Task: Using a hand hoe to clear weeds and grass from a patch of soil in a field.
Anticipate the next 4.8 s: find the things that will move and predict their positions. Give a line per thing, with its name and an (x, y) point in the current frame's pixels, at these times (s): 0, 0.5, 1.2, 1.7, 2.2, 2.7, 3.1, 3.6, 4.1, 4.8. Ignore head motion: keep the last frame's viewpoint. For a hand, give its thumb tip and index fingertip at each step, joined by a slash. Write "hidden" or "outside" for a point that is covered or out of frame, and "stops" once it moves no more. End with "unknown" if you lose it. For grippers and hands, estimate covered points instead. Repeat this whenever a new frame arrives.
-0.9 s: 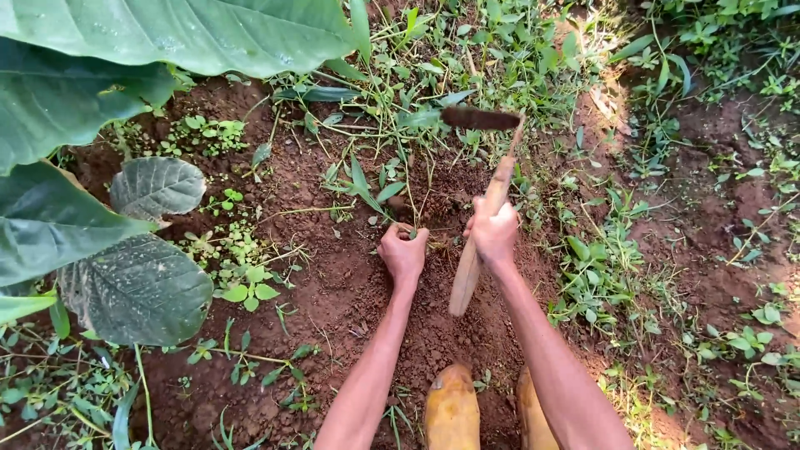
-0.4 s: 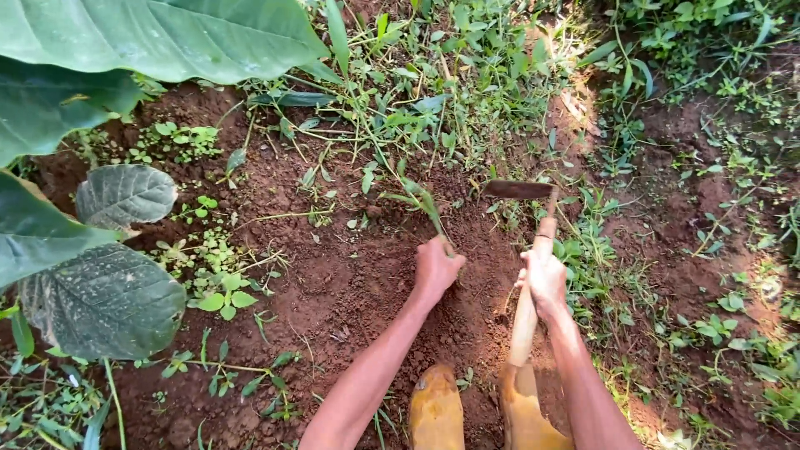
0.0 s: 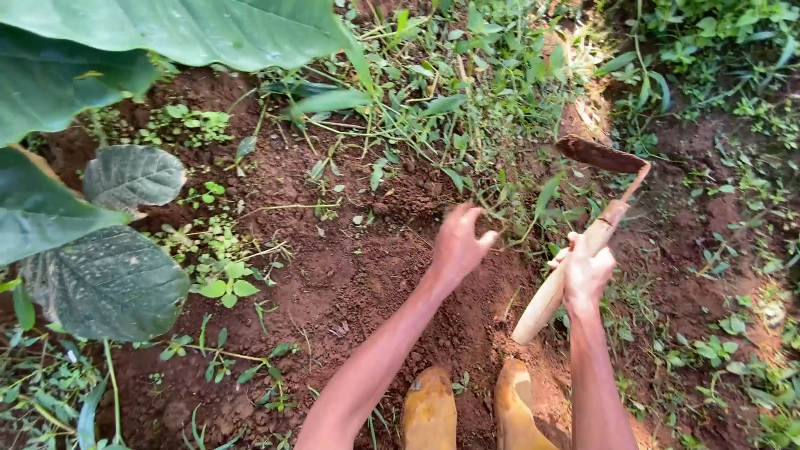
hand hoe with wooden handle: (598, 235) (412, 129) (436, 193) (479, 210) (613, 183) (494, 191) (451, 197) (475, 189) (482, 172) (453, 166)
leafy weed sprig: hidden (309, 116) (309, 116) (336, 134) (530, 203) hidden hidden hidden hidden hidden
left hand: (496, 237)/(484, 216) (401, 234)/(399, 221) (365, 170)/(369, 131) (381, 170)/(384, 169) (528, 270)/(544, 252) (429, 198)/(432, 191) (419, 206)/(412, 206) (403, 177)/(407, 152) (402, 178)/(399, 150) (368, 155)/(382, 167)
right hand: (571, 233)/(573, 241) (397, 127)/(399, 154) (426, 189)/(425, 207) (470, 206)/(463, 226) (598, 184)/(586, 204) (489, 188)/(478, 205) (444, 184)/(435, 205) (469, 179)/(463, 206) (478, 163)/(468, 191) (438, 164)/(440, 191)

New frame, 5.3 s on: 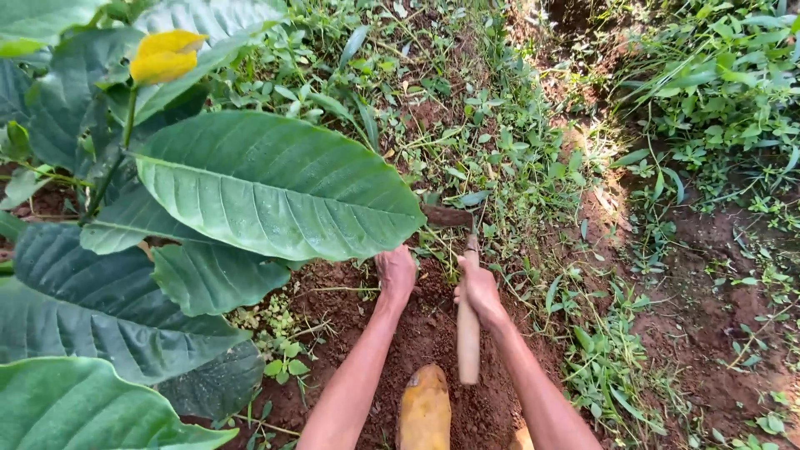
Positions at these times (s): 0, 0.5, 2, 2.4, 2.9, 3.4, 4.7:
hand hoe with wooden handle: (470, 262) (470, 261) (504, 249) (478, 247) (465, 249) (456, 253) (493, 252)
long pale weed stem: hidden hidden (444, 233) (444, 233) (433, 243) (437, 207) (434, 214)
left hand: (400, 251)/(410, 267) (401, 253)/(405, 258) (432, 212)/(438, 208) (421, 218)/(425, 220) (401, 255)/(407, 264) (401, 263)/(405, 262) (400, 255)/(405, 265)
right hand: (459, 261)/(456, 278) (460, 261)/(459, 276) (494, 243)/(491, 257) (468, 245)/(470, 258) (454, 250)/(456, 263) (446, 256)/(449, 268) (488, 245)/(476, 256)

